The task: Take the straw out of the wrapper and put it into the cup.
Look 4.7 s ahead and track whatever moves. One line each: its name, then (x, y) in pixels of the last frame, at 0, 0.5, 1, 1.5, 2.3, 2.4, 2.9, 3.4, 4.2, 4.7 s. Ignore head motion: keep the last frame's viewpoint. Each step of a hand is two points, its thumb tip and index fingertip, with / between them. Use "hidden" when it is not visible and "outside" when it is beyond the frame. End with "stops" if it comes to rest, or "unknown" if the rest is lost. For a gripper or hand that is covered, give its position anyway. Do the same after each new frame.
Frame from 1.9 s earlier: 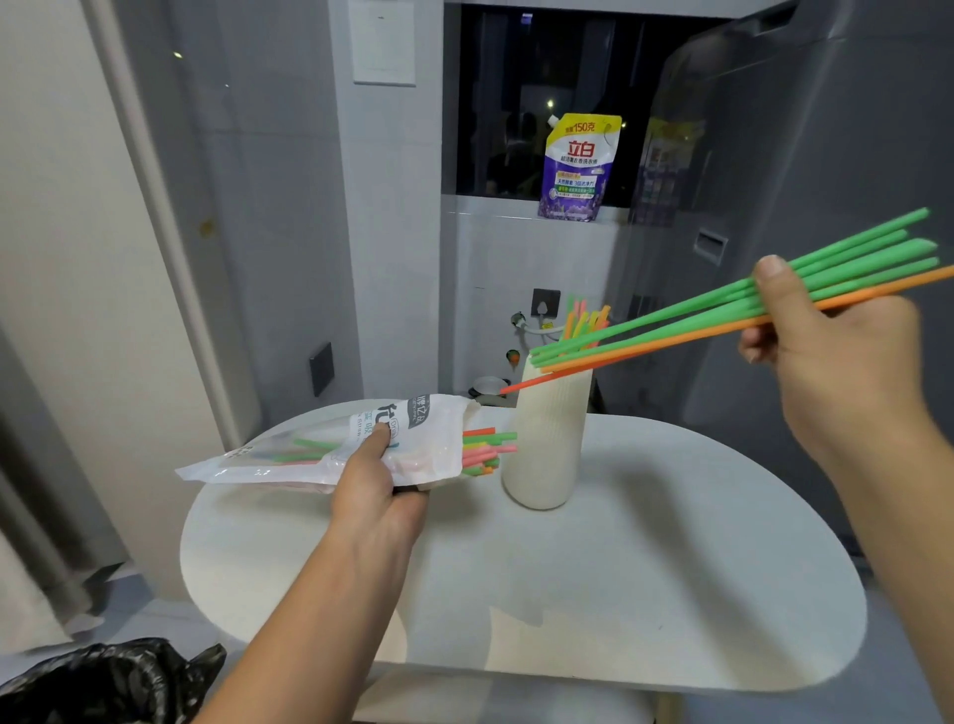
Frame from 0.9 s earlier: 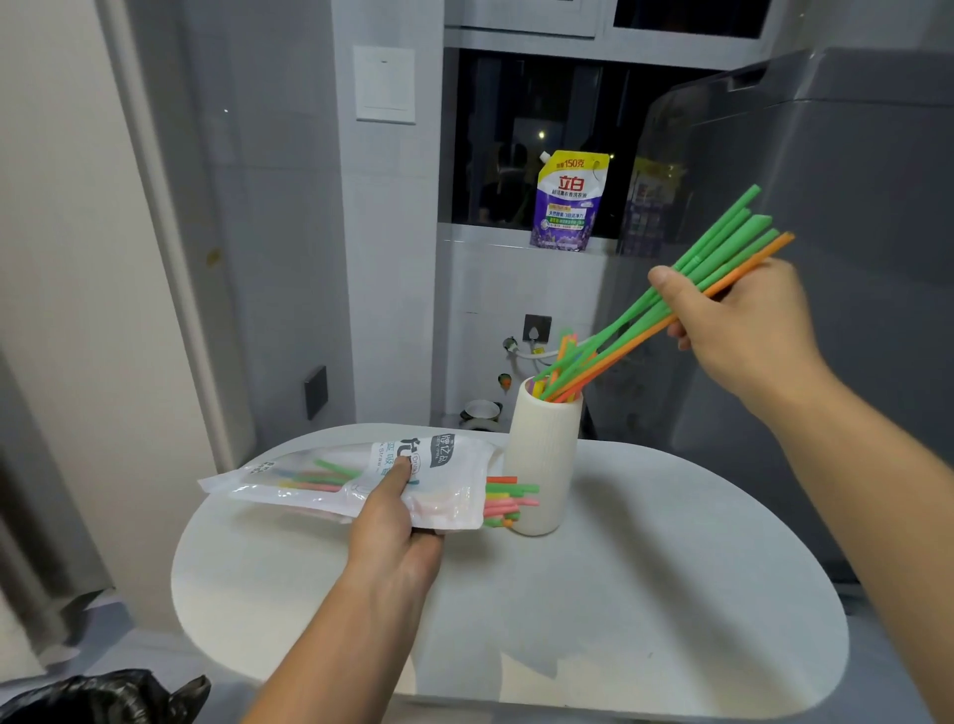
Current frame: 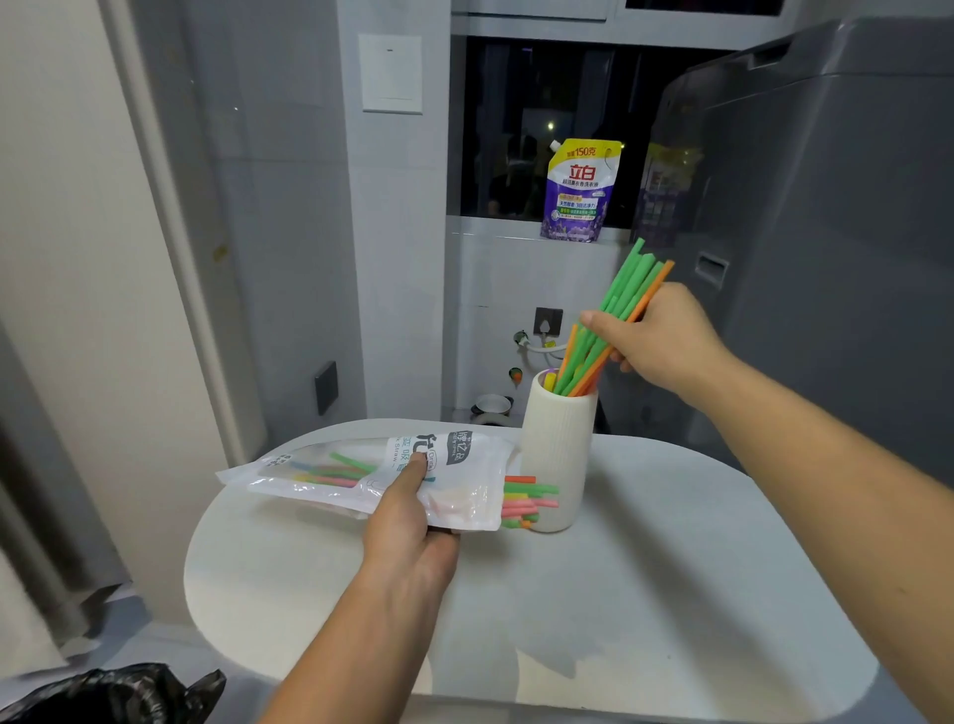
clear and white plastic straw wrapper: (377, 476) (378, 477) (382, 476) (370, 464) (354, 459) (362, 461) (377, 470) (367, 468) (349, 469) (358, 468)
bunch of green and orange straws: (604, 331) (577, 362) stops
bunch of green, red-orange and pink straws: hidden hidden hidden (482, 479) (513, 469) (521, 469) (525, 460) (562, 427) (666, 325) (698, 293)
bunch of pink, yellow, green and orange straws: hidden hidden hidden hidden (506, 508) (516, 511) (518, 513) (505, 500) (488, 490) (498, 498)
bunch of blue, yellow and purple straws: hidden hidden hidden hidden (302, 453) (310, 455) (322, 467) (319, 471) stops
left hand: (436, 456)/(428, 448) (433, 459)/(425, 449) (437, 457)/(429, 447) (425, 440)/(420, 432) (418, 436)/(402, 429) (427, 439)/(414, 430) (431, 446)/(428, 439) (418, 445)/(416, 441) (407, 444)/(400, 442) (412, 447)/(409, 445)
right hand: (585, 310)/(603, 327) (557, 334)/(619, 262) (554, 337)/(568, 294) (537, 441)/(534, 490) (573, 465)/(570, 467) (558, 466)/(557, 466) (564, 434)/(548, 446) (630, 382)/(614, 395) (714, 269)/(700, 288) (728, 230)/(719, 251)

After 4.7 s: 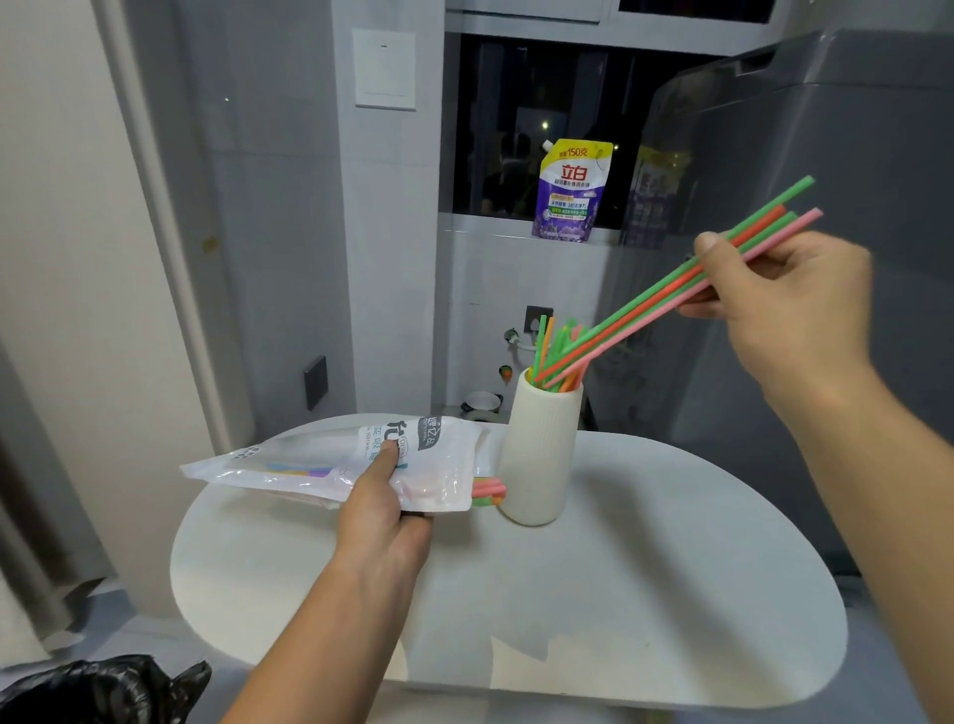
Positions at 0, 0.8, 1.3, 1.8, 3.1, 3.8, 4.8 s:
bunch of green, red-orange and pink straws: (678, 293) (566, 350) (561, 353) stops
bunch of blue, yellow and purple straws: (306, 470) (312, 467) (314, 465) (313, 464) (343, 454) (358, 459) (379, 462)
right hand: (707, 232)/(698, 252) (546, 322)/(574, 324) (554, 318)/(574, 270) (583, 349)/(579, 363) (530, 469)/(528, 501) (556, 447)/(542, 480) (552, 444)/(548, 451)

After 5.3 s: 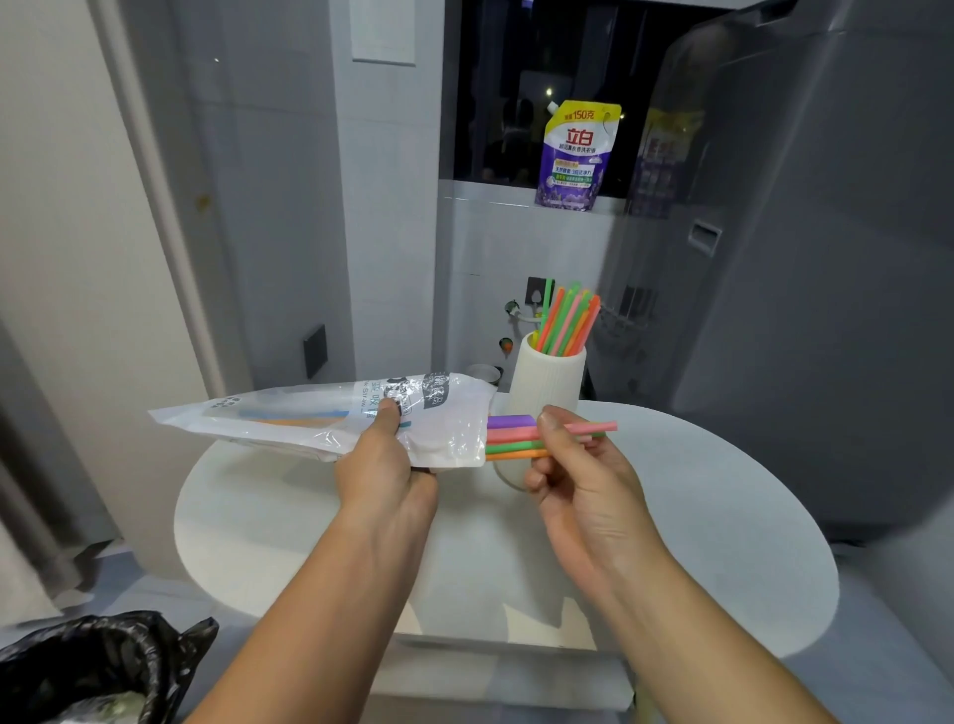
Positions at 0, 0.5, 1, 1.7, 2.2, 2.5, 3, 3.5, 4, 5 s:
clear and white plastic straw wrapper: (335, 419) (344, 424) (346, 424) (343, 423) (334, 429) (324, 431) (307, 431) (349, 434) (362, 439) (368, 443)
bunch of pink, yellow, green and orange straws: (495, 442) (502, 442) (529, 442) (544, 439) (561, 415) (593, 389) (685, 336) (753, 233) (722, 183) (628, 184)
bunch of blue, yellow and purple straws: (379, 422) (386, 426) (390, 425) (389, 424) (379, 426) (365, 425) (346, 428) (392, 437) (405, 443) (409, 444)
left hand: (397, 398)/(386, 396) (405, 407)/(394, 403) (405, 406)/(394, 402) (402, 406)/(391, 403) (394, 407)/(384, 406) (385, 406)/(379, 405) (368, 405)/(360, 406) (411, 413)/(399, 412) (422, 421)/(410, 421) (423, 424)/(414, 420)
right hand: (537, 419)/(536, 411) (564, 406)/(543, 432) (554, 401)/(568, 409) (548, 396)/(543, 408) (568, 381)/(549, 411) (602, 356)/(582, 391) (706, 296)/(686, 328) (725, 203)/(714, 239) (686, 156)/(686, 207) (597, 161)/(614, 167)

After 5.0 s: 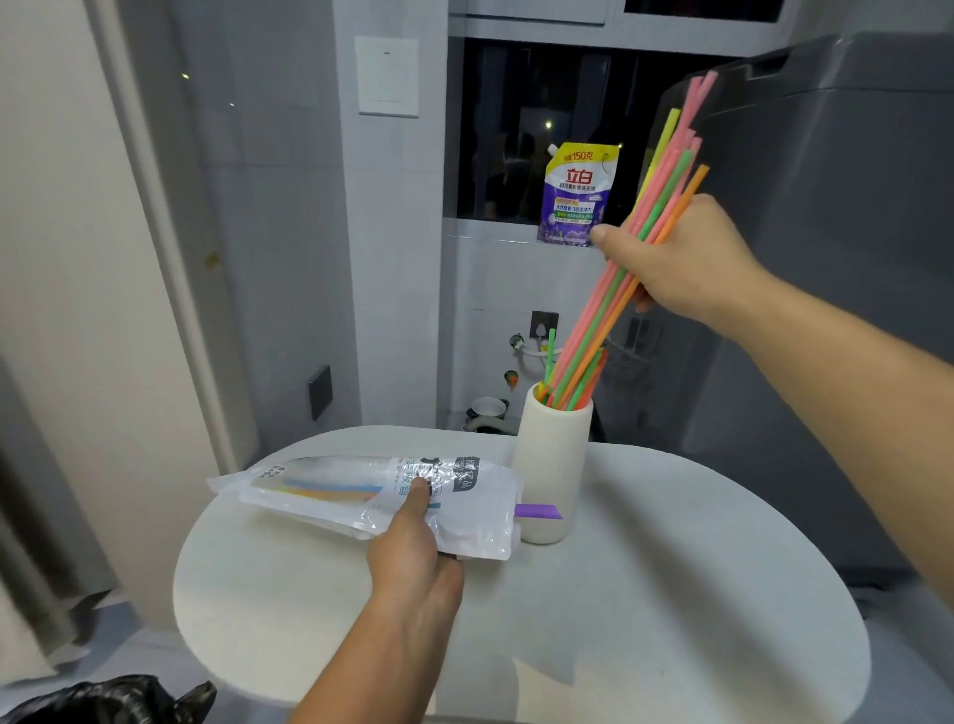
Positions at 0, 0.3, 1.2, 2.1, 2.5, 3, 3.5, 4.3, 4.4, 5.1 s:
clear and white plastic straw wrapper: (373, 500) (373, 500) (379, 497) (382, 499) (380, 493) (350, 456) (401, 403) (373, 417) (367, 417) (369, 432)
bunch of pink, yellow, green and orange straws: (630, 257) (603, 297) (567, 353) (560, 383) (561, 374) stops
bunch of blue, yellow and purple straws: (414, 500) (414, 499) (418, 500) (423, 502) (416, 508) (388, 480) (447, 471) (455, 481) (461, 475) (487, 485)
left hand: (429, 480)/(420, 474) (429, 479)/(419, 473) (432, 479)/(423, 472) (437, 480)/(429, 471) (433, 470)/(425, 463) (415, 443)/(410, 431) (490, 461)/(478, 437) (466, 435)/(467, 426) stops
right hand: (598, 225)/(616, 227) (569, 273)/(592, 296) (525, 349)/(554, 346) (538, 326)/(543, 317) (545, 308)/(556, 283) (563, 490)/(531, 516) (529, 523)/(493, 531) (557, 502)/(552, 513) (561, 499)/(556, 511) (584, 503)/(579, 505)

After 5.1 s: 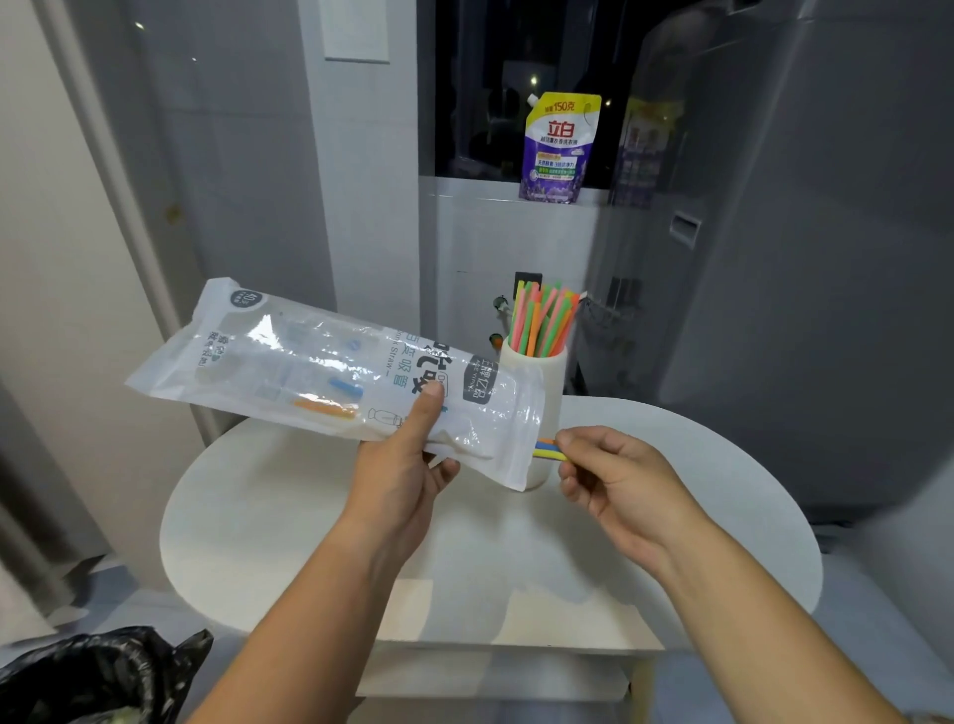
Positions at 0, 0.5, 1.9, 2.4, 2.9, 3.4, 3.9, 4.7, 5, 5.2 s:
clear and white plastic straw wrapper: (343, 379) (357, 400) (339, 437) (344, 434) (347, 434) stops
bunch of blue, yellow and purple straws: (462, 428) (494, 428) (711, 229) (624, 217) (594, 196) (564, 211) (559, 221) (557, 245) (553, 257) (551, 269)
left hand: (440, 386)/(436, 373) (446, 397)/(441, 388) (409, 401)/(409, 403) (409, 402)/(409, 402) (409, 403)/(409, 403) (409, 405)/(408, 403) stops
right hand: (556, 442)/(551, 444) (576, 409)/(577, 417) (727, 185)/(713, 220) (617, 179)/(624, 196) (585, 147)/(598, 156) (544, 170)/(560, 176) (539, 174)/(556, 179) (535, 208)/(552, 212) (533, 222)/(548, 225) (527, 239)/(542, 247)

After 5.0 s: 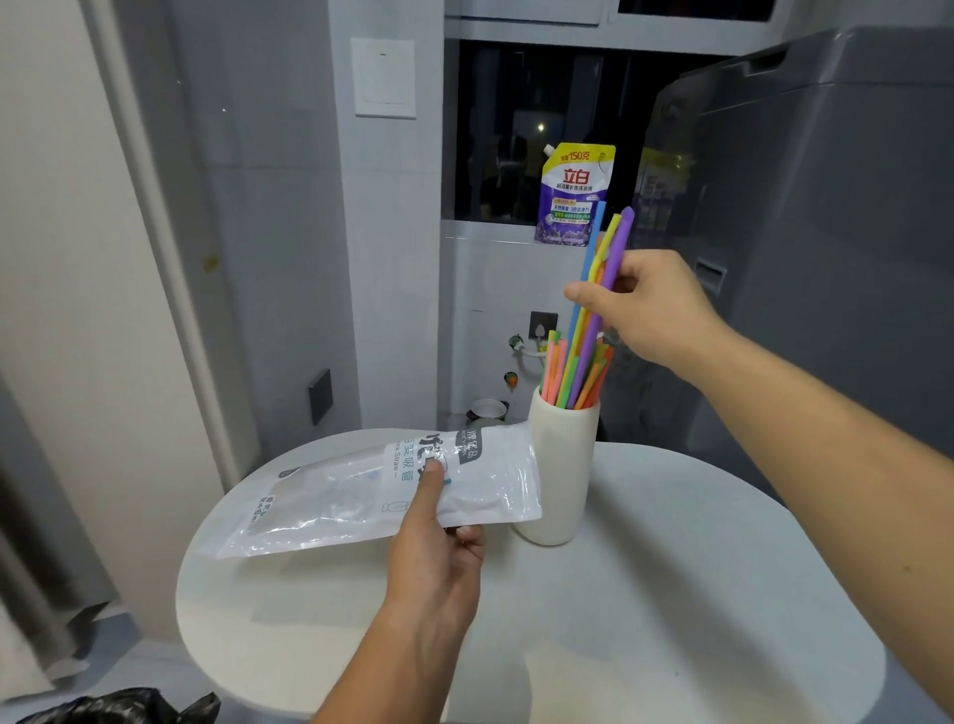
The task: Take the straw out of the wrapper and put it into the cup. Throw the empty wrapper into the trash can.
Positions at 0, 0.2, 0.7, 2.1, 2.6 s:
clear and white plastic straw wrapper: (382, 493) (381, 494) (385, 492) (396, 498) outside
bunch of blue, yellow and purple straws: (592, 312) (588, 323) (578, 383) stops
left hand: (447, 462)/(442, 455) (446, 463)/(441, 457) (448, 464)/(440, 457) (467, 504)/(471, 492) outside/(243, 703)
right hand: (569, 277)/(583, 279) (563, 293)/(577, 299) (563, 271)/(603, 198) (534, 486)/(512, 495) (316, 659)/(288, 697)

